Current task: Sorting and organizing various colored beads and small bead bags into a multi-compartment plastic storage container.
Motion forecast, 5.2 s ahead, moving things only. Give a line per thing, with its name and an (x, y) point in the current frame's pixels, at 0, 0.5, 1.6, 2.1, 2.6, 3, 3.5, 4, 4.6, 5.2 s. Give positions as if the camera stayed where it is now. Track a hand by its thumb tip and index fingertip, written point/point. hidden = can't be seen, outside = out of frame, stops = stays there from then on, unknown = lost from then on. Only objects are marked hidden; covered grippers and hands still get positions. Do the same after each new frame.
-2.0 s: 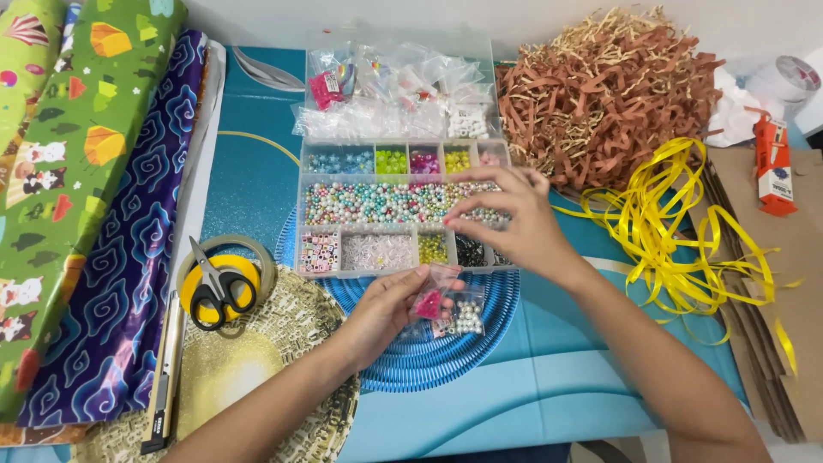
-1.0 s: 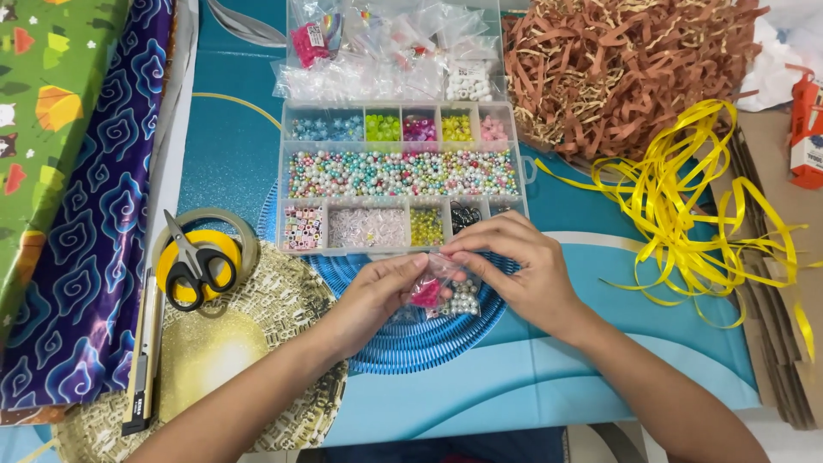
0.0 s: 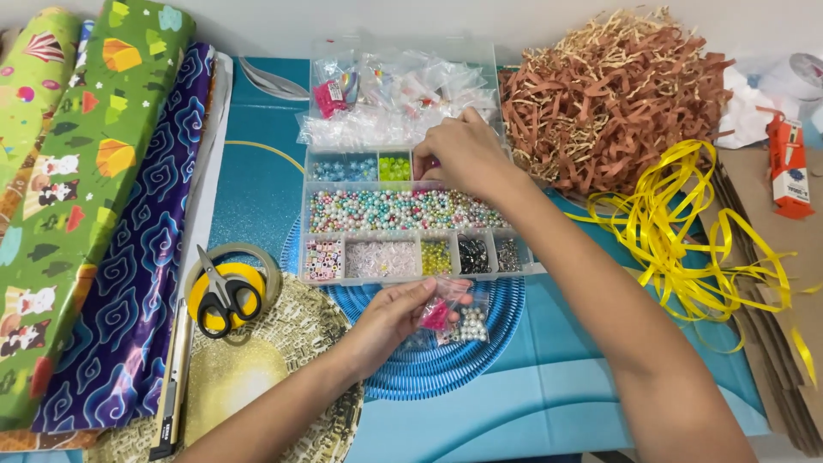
right hand: (424, 185)/(425, 182) (436, 168)/(433, 169) (431, 171)/(429, 171) (429, 174)/(429, 180) (425, 179)/(421, 184) (431, 174)/(430, 184) (425, 178)/(424, 186) (426, 163)/(425, 159) (419, 175)/(423, 176) (419, 174)/(421, 173)

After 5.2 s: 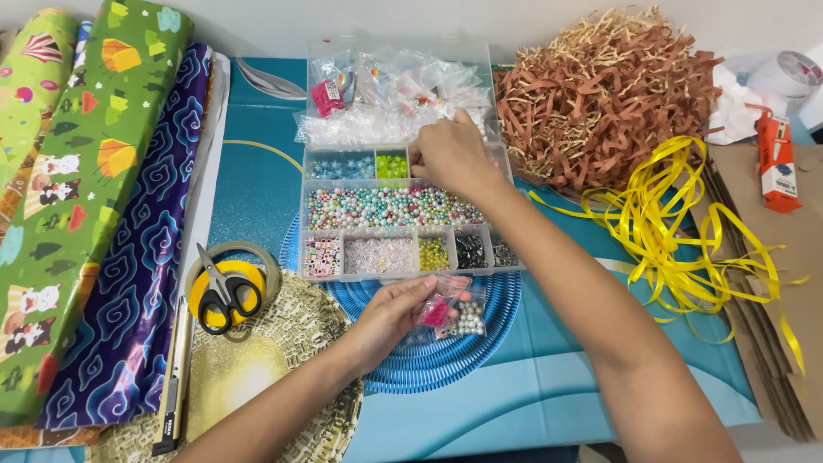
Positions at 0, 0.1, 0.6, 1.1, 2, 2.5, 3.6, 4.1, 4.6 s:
small zip bag of pink beads: (437, 306) (437, 306) (441, 307) (442, 303) (439, 319) (421, 369) (443, 320) (459, 320) (417, 272)
few loose pink beads: hidden hidden hidden hidden hidden (396, 390) (396, 390) (396, 390) (371, 401)
left hand: (434, 278)/(465, 283) (433, 277)/(465, 284) (437, 278)/(467, 287) (435, 280)/(463, 283) (441, 295)/(467, 291) (427, 277)/(453, 271) (413, 267)/(449, 265) (454, 336)/(462, 280) (414, 279)/(416, 239)
right hand: (415, 171)/(418, 170) (412, 166)/(418, 163) (465, 257)/(460, 249) (462, 276)/(457, 269) (457, 297)/(458, 287) (441, 402)/(432, 382) (455, 314)/(457, 309) (473, 295)/(457, 291) (403, 419)/(381, 416)

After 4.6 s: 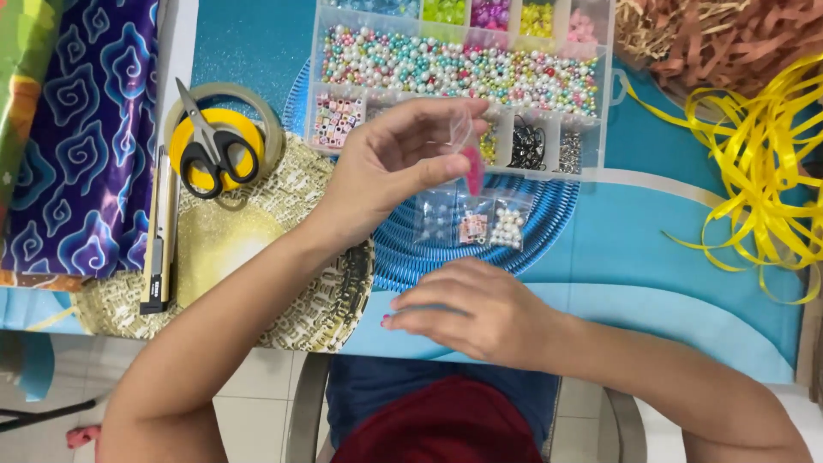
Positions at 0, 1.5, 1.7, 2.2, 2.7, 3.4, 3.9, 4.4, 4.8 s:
small zip bag of pink beads: (468, 157) (495, 202) (490, 207) (493, 207) (493, 190) (475, 187) (477, 189) (461, 187) (478, 185)
left hand: (462, 167)/(475, 108) (504, 223)/(504, 182) (505, 228)/(505, 186) (507, 230)/(505, 185) (506, 212)/(504, 160) (504, 203)/(498, 149) (497, 204)/(498, 150) (485, 204)/(482, 161) (498, 209)/(491, 159)
right hand: (415, 329)/(391, 322) (527, 199)/(529, 187) (509, 203)/(512, 194) (518, 199)/(520, 195) (537, 184)/(527, 176) (268, 228)/(255, 233) (240, 216)/(244, 235) (466, 182)/(463, 169) (507, 178)/(497, 176)

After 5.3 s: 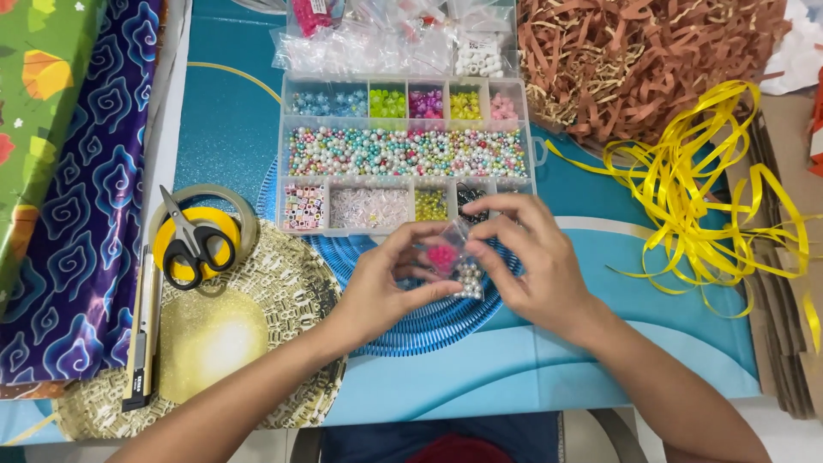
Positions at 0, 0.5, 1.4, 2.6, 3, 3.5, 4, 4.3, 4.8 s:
small zip bag of pink beads: (445, 252) (452, 250) (454, 273) (462, 290) stops
small clear zip bag: hidden hidden hidden outside (458, 174) (478, 279) (435, 255) (436, 245) (445, 243)
left hand: (461, 289)/(449, 231) (454, 284)/(456, 255) (453, 271)/(447, 270) outside (455, 176)/(447, 166) (483, 313)/(478, 237) (458, 283)/(438, 230) (451, 263)/(435, 229) (453, 258)/(441, 227)
right hand: (465, 244)/(463, 246) (482, 219)/(471, 233) (460, 275)/(458, 241) (466, 249)/(493, 248) (497, 229)/(530, 161) (463, 253)/(451, 255) (509, 213)/(504, 187) (490, 211)/(496, 202) (483, 209)/(492, 206)

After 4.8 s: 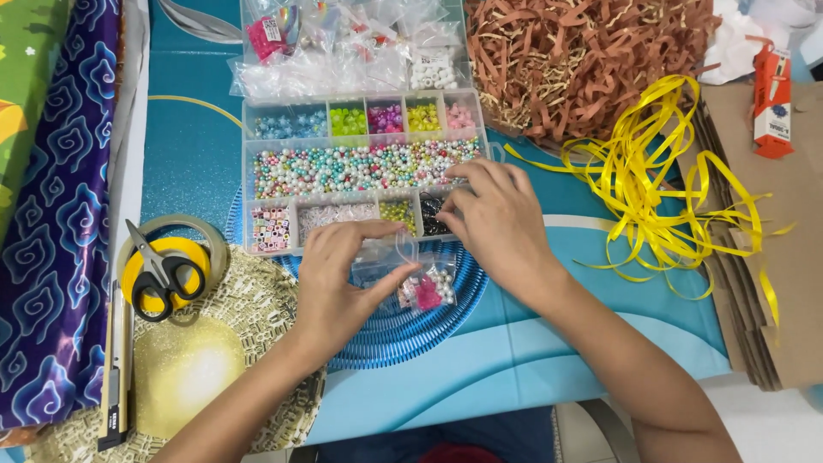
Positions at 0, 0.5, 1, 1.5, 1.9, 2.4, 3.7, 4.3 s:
small clear zip bag: (404, 250) (412, 256) (419, 260) (420, 267) (414, 256) (417, 260) (420, 274) (417, 276)
black cord loop with metal clasp: (440, 213) (467, 194) (437, 250) (431, 255) (433, 250) (439, 243) (423, 271) (417, 273)
left hand: (414, 263)/(397, 234) (421, 271)/(406, 238) (427, 277)/(411, 248) (431, 282)/(419, 249) (429, 276)/(413, 234) (428, 280)/(416, 240) (440, 296)/(432, 247) (437, 292)/(444, 264)
right hand: (445, 213)/(453, 210) (470, 186)/(468, 183) (462, 234)/(452, 237) (449, 250)/(438, 253) (446, 252)/(441, 254) (447, 243)/(445, 237) (429, 297)/(419, 271) (431, 273)/(428, 272)

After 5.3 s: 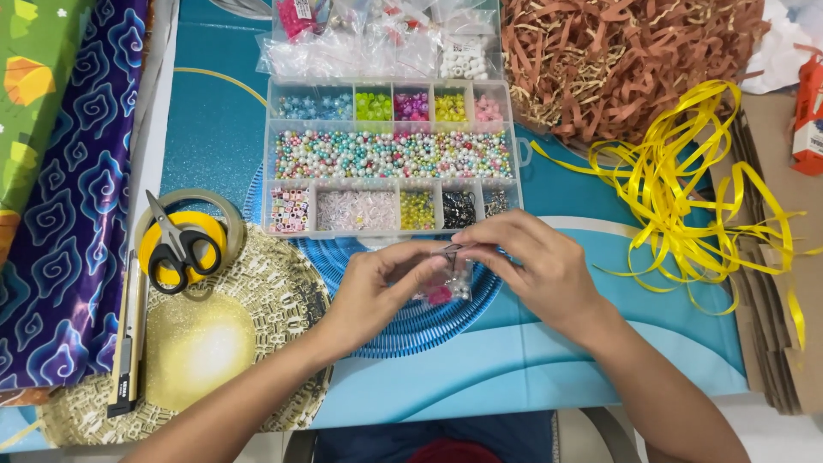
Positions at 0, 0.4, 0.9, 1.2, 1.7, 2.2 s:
left hand: (445, 263)/(457, 252) (435, 257)/(452, 247) (437, 251)/(450, 236) (436, 253)/(448, 236) (439, 259)/(444, 247) (417, 241)/(426, 225)
right hand: (461, 247)/(455, 240) (470, 243)/(454, 248) (463, 243)/(460, 237) (458, 246)/(454, 243) (449, 259)/(455, 258) (469, 253)/(473, 225)

